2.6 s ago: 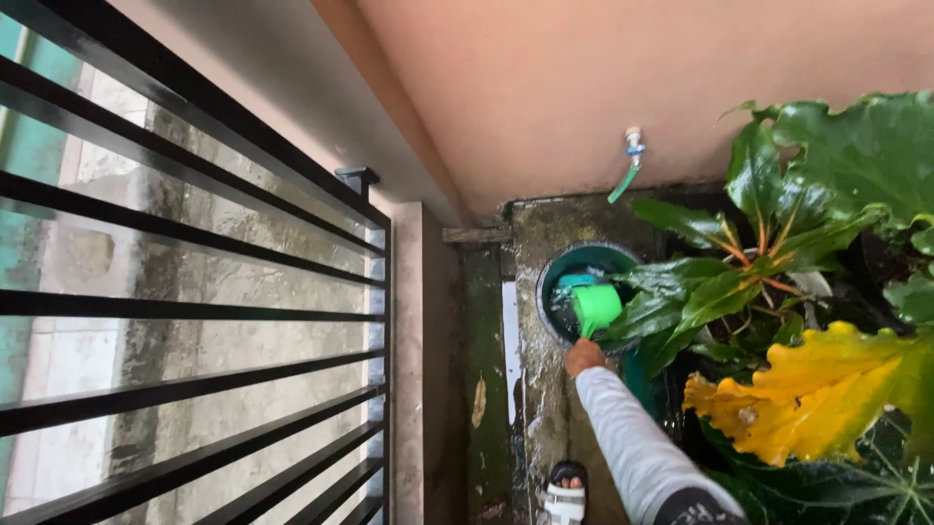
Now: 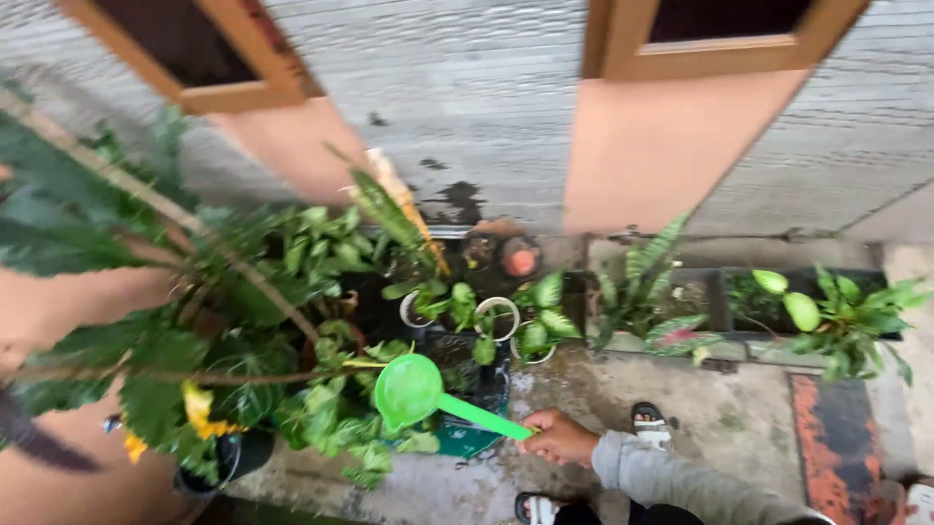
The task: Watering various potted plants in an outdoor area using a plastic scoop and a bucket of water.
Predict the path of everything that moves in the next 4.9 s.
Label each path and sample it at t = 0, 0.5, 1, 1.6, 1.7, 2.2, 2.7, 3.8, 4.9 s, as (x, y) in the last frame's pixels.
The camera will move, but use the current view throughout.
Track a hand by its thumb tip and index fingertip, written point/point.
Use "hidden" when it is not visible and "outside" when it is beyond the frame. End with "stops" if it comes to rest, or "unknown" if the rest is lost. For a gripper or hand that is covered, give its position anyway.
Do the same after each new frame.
green plastic scoop: (428, 398) (598, 265) (679, 243) (713, 229) (711, 231) (690, 222) (703, 205) (753, 226) (741, 246)
right hand: (520, 448)/(523, 446) (690, 339)/(682, 332) (760, 322)/(758, 320) (811, 293)/(815, 291) (805, 295)/(820, 293) (785, 277)/(786, 281) (769, 254)/(773, 265) (784, 265)/(786, 277) (778, 282)/(785, 293)

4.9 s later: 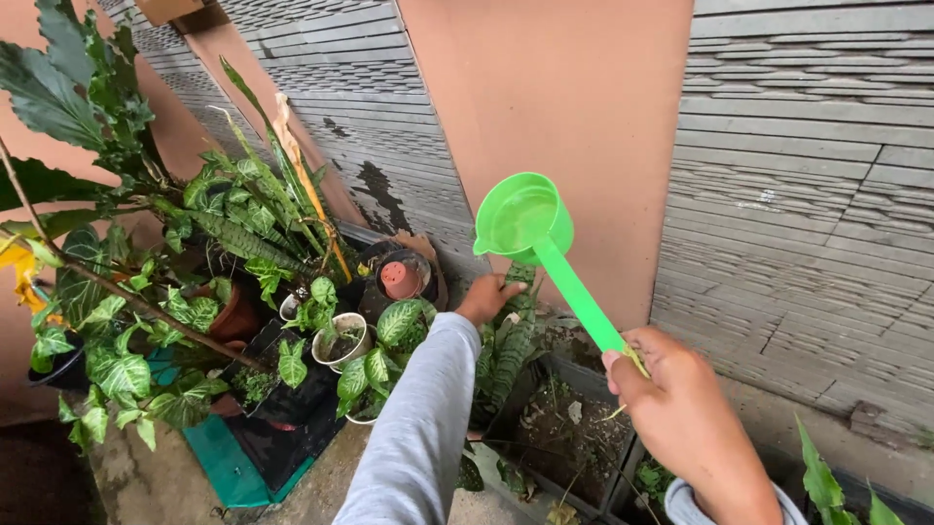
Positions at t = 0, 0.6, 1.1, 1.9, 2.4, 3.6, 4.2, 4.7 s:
green plastic scoop: (541, 241) (527, 250) (535, 256) (515, 266) (512, 267) (566, 257) (556, 270) (565, 268)
left hand: (523, 289)/(503, 293) (505, 295)/(488, 290) (496, 301)/(499, 293) (460, 323)/(461, 314) (475, 315)/(472, 313) (520, 326)/(524, 307) (493, 308)/(498, 307) (513, 290)/(503, 301)
right hand: (613, 358)/(620, 390) (601, 364)/(606, 394) (605, 364)/(610, 392) (586, 371)/(598, 397) (577, 371)/(591, 392) (639, 367)/(641, 392) (640, 379)/(641, 408) (648, 380)/(647, 410)

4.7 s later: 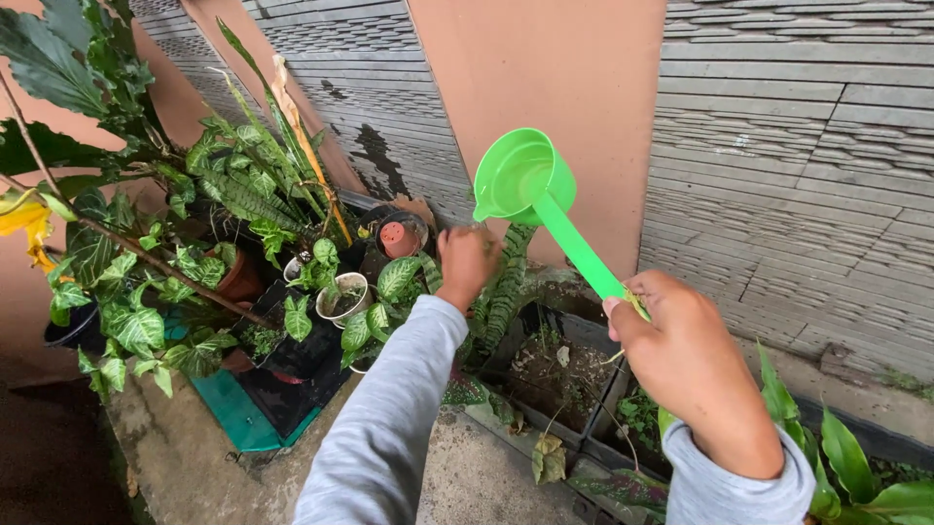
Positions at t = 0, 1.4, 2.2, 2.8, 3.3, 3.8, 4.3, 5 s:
green plastic scoop: (543, 203) (524, 220) (457, 254) (428, 276) (438, 281) (447, 270) (437, 265) (413, 269)
left hand: (503, 244)/(493, 255) (481, 269)/(479, 270) (424, 318)/(425, 319) (430, 326)/(431, 318) (450, 330)/(417, 340) (428, 308)/(424, 318) (417, 301)/(419, 293) (418, 318)/(398, 303)
right hand: (618, 305)/(617, 332) (606, 319)/(610, 307) (556, 333)/(564, 364) (534, 354)/(548, 383) (544, 362)/(560, 393) (547, 350)/(562, 379) (527, 343)/(540, 369) (494, 342)/(505, 366)

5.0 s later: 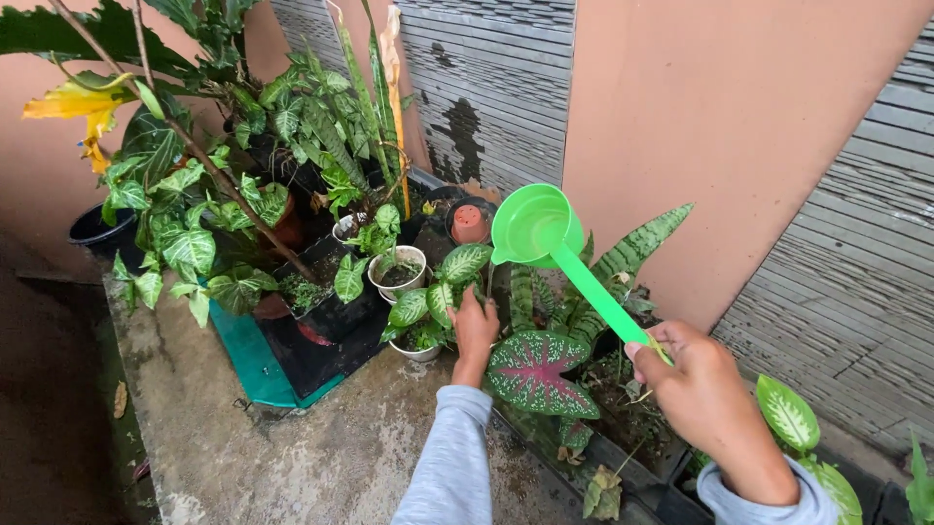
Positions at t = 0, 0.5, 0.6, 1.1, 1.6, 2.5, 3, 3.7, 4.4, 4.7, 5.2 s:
green plastic scoop: (556, 248) (547, 244) (546, 244) (541, 249) (536, 252) (597, 224) (614, 213) (604, 220) (618, 219) (625, 218) (659, 214)
left hand: (487, 303)/(467, 283) (488, 283)/(495, 298) (491, 290)/(482, 282) (449, 288)/(423, 288) (485, 315)/(472, 307) (505, 269)/(485, 241) (519, 242)/(518, 247) (524, 280)/(516, 285) (520, 278)/(517, 282) (520, 288)/(512, 291) (552, 260)/(544, 250)
right hand: (637, 348)/(643, 377) (623, 343)/(631, 372) (623, 343)/(631, 373) (627, 347)/(636, 379) (627, 350)/(634, 381) (662, 332)/(665, 351) (655, 315)/(669, 326) (647, 317)/(662, 330) (659, 320)/(674, 331) (666, 320)/(682, 333) (705, 324)/(708, 321)

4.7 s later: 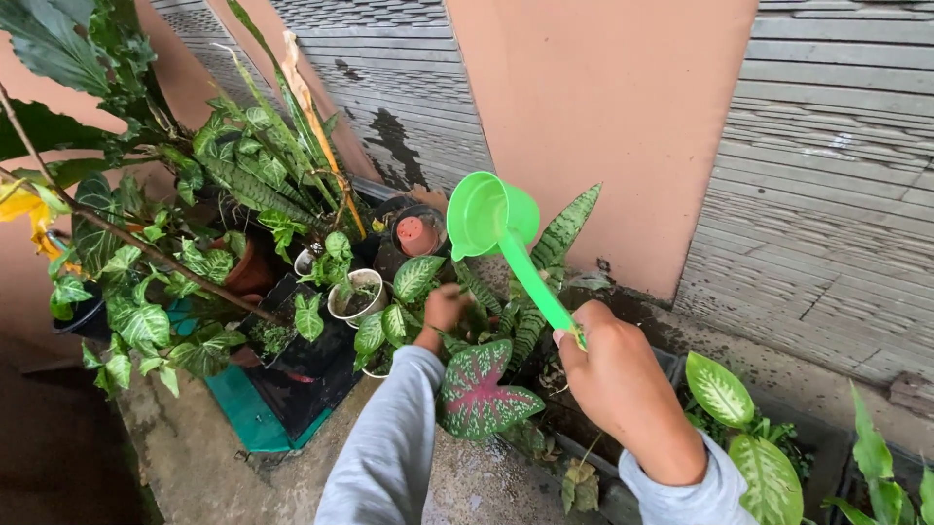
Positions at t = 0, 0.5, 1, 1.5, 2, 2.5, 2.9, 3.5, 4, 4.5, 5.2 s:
green plastic scoop: (506, 238) (538, 227) (553, 230) (544, 247) (549, 266) (551, 271) (539, 253) (609, 260) (643, 286) (663, 275) (701, 310)
left hand: (472, 297)/(464, 303) (481, 272)/(475, 262) (485, 290)/(482, 289) (479, 293)/(481, 300) (431, 265)/(427, 290) (437, 276)/(451, 279) (438, 260)/(444, 253) (546, 296)/(546, 287) (554, 291)/(555, 290) (548, 256)/(555, 263) (577, 307)/(589, 306)
right hand: (564, 336)/(584, 346) (602, 334)/(610, 327) (615, 339)/(616, 328) (594, 360)/(596, 339) (598, 379)/(599, 342) (599, 379)/(600, 342) (580, 353)/(586, 321) (690, 371)/(690, 352) (764, 449)/(762, 413) (786, 440)/(782, 408) outside/(880, 510)

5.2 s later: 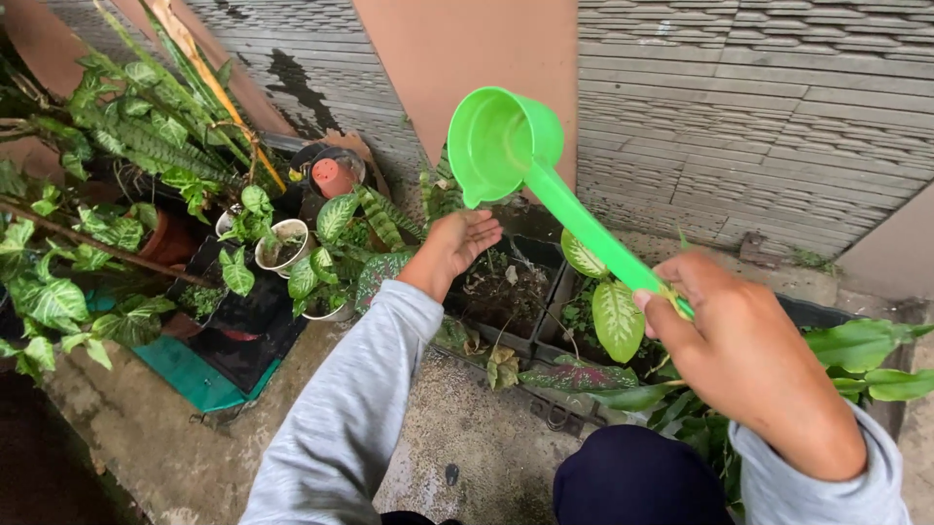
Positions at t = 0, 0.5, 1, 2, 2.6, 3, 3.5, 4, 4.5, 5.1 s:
green plastic scoop: (533, 171) (485, 206) (560, 213) (494, 209) (534, 231) (499, 239) (477, 179) (463, 196) (456, 182) (443, 161)
left hand: (478, 217)/(490, 215) (445, 241)/(457, 247) (509, 261)/(520, 264) (453, 254)/(458, 254) (485, 324)/(489, 327) (481, 304)/(454, 294) (443, 267)/(456, 252) (395, 244)/(433, 246) (420, 234)/(406, 252) (415, 227)/(383, 229)
right hand: (645, 303)/(659, 294) (614, 338)/(628, 331) (709, 361)/(718, 344) (631, 330)/(648, 324) (665, 351)/(675, 339) (625, 353)/(647, 351) (615, 308)/(630, 290) (601, 314)/(615, 301) (590, 299)/(609, 282) (565, 273)/(586, 262)

